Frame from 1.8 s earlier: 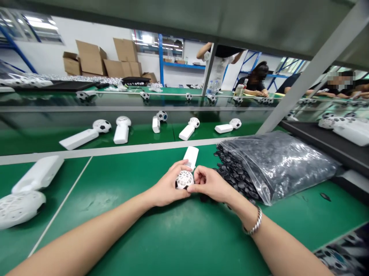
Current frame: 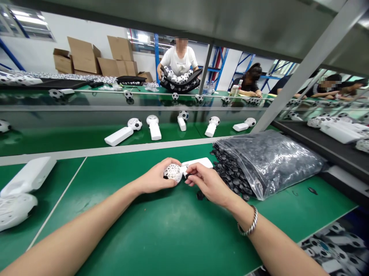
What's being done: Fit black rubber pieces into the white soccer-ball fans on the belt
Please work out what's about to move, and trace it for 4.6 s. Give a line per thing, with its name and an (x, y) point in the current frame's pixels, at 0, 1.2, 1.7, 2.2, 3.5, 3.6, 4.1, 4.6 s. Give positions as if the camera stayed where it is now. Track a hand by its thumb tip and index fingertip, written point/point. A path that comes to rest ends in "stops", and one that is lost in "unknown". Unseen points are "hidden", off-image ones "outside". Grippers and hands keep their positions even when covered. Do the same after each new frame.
white soccer-ball fan: (186, 169) (187, 168) (132, 126) (129, 125) (157, 127) stops
white soccer-ball fan: (154, 127) (154, 127) (154, 127) hidden (168, 174) (163, 175) (169, 173) (167, 171)
black rubber piece: hidden hidden hidden hidden (200, 163) (196, 163) (189, 170) (184, 174)
left hand: (175, 181)/(181, 167) (180, 182)/(184, 168) (141, 134)/(131, 123) (142, 135)/(140, 125) (178, 184)/(178, 162) (179, 181)/(177, 160) (180, 180)/(178, 161) (184, 178)/(190, 174)
right hand: (191, 176)/(186, 173) (182, 180)/(185, 178) (193, 138)/(199, 131) unknown

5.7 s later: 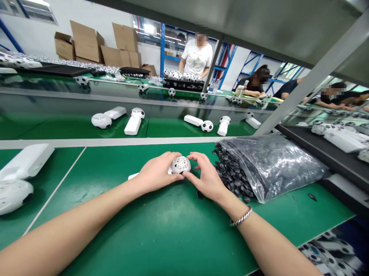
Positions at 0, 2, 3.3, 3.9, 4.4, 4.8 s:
white soccer-ball fan: (174, 167) (162, 176) (170, 161) (176, 160) (179, 161) (180, 161)
black rubber piece: (182, 173) (182, 175) (173, 169) hidden hidden hidden
black rubber piece: hidden hidden (186, 171) (181, 175) (175, 175) (175, 175)
left hand: (184, 176)/(182, 157) (131, 180)/(135, 159) (187, 175)/(185, 157) (184, 180)/(189, 159) (181, 182)/(189, 163) (180, 181)/(191, 165)
right hand: (186, 174)/(186, 160) (202, 163)/(200, 162) (188, 171)/(191, 166) (202, 171)/(203, 168) (197, 169)/(196, 167) (196, 168)/(194, 169)

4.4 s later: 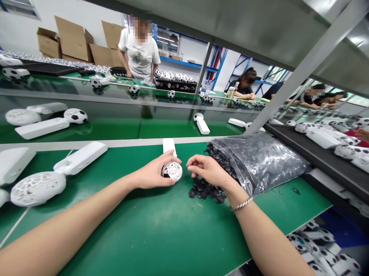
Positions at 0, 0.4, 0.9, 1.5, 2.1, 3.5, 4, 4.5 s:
white soccer-ball fan: (171, 161) (171, 162) (171, 162) (172, 160) (169, 157) (180, 166) (185, 119) (207, 119)
white soccer-ball fan: (35, 113) (35, 113) (35, 113) (35, 113) (35, 113) (35, 113) (35, 113) (150, 115)
black rubber piece: (188, 166) (186, 169) (182, 174) (178, 175) (172, 170) hidden hidden hidden
left hand: (172, 182)/(181, 164) (171, 181)/(182, 165) (174, 182)/(182, 165) (178, 178)/(183, 168) (176, 174)/(178, 159) (176, 176)/(179, 165) (179, 130)/(175, 124) (151, 126)/(151, 120)
right hand: (188, 169)/(187, 167) (187, 167)/(185, 169) (186, 174)/(184, 174) (178, 176)/(184, 174) (193, 165)/(192, 162) (176, 174)/(180, 166) (193, 158)/(193, 151) (219, 163)/(213, 161)

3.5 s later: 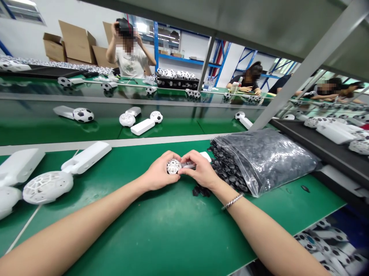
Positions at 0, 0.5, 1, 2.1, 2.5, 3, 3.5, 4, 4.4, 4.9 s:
white soccer-ball fan: (182, 164) (187, 115) (209, 116) stops
white soccer-ball fan: (130, 117) (130, 117) (153, 113) (169, 161) (167, 157) (171, 165) (154, 161) (168, 166) stops
black rubber piece: hidden hidden hidden hidden hidden (189, 164) (183, 165) (188, 165) (188, 163) (177, 172)
left hand: (179, 174)/(182, 163) (181, 128)/(177, 122) (154, 125)/(153, 119) (172, 171)/(164, 157) (171, 163)/(163, 157) (176, 179)/(166, 167) (161, 164)/(163, 147) (167, 170)/(175, 153) (168, 172)/(176, 155) (182, 178)/(179, 156)
right hand: (179, 172)/(182, 164) (196, 156)/(196, 149) (223, 161)/(217, 159) (201, 160)/(200, 161) (188, 166)/(182, 158) (190, 166)/(187, 164) (187, 165)/(185, 159) (186, 169)/(187, 166) (189, 164)/(188, 163) (179, 174)/(176, 173)

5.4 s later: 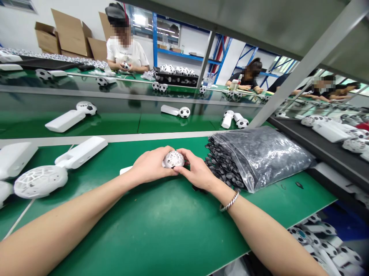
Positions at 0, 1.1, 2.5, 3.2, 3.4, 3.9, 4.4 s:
black rubber piece: (174, 167) (165, 166) stops
black rubber piece: hidden (185, 161) (177, 168) stops
left hand: (179, 172)/(176, 156) (160, 161)/(179, 153) (180, 174)/(179, 154) stops
right hand: (176, 168)/(174, 153) (190, 162)/(184, 161) (180, 168)/(182, 162) (179, 170)/(182, 158) (179, 169)/(179, 155) (179, 167)/(176, 153) (192, 164)/(194, 162)

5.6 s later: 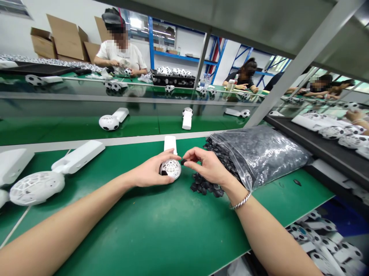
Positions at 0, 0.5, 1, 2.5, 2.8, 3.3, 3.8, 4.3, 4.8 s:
black rubber piece: (182, 161) (176, 171) (176, 172) (179, 174) (178, 174) hidden hidden hidden hidden
black rubber piece: hidden hidden hidden hidden hidden (196, 152) (174, 171) stops
left hand: (173, 180)/(181, 159) (179, 176)/(182, 162) (177, 176)/(179, 161) (178, 177)/(182, 165) (180, 177)/(182, 165) (176, 175)/(174, 157) (175, 175)/(177, 160) (175, 172)/(178, 160) (175, 172)/(177, 160)
right hand: (186, 163)/(182, 160) (177, 172)/(181, 167) (178, 173)/(184, 171) (202, 152)/(204, 153) (208, 155)/(208, 155) (197, 154)/(196, 151) (178, 169)/(174, 172) (172, 168)/(178, 166) (174, 169)/(179, 167)

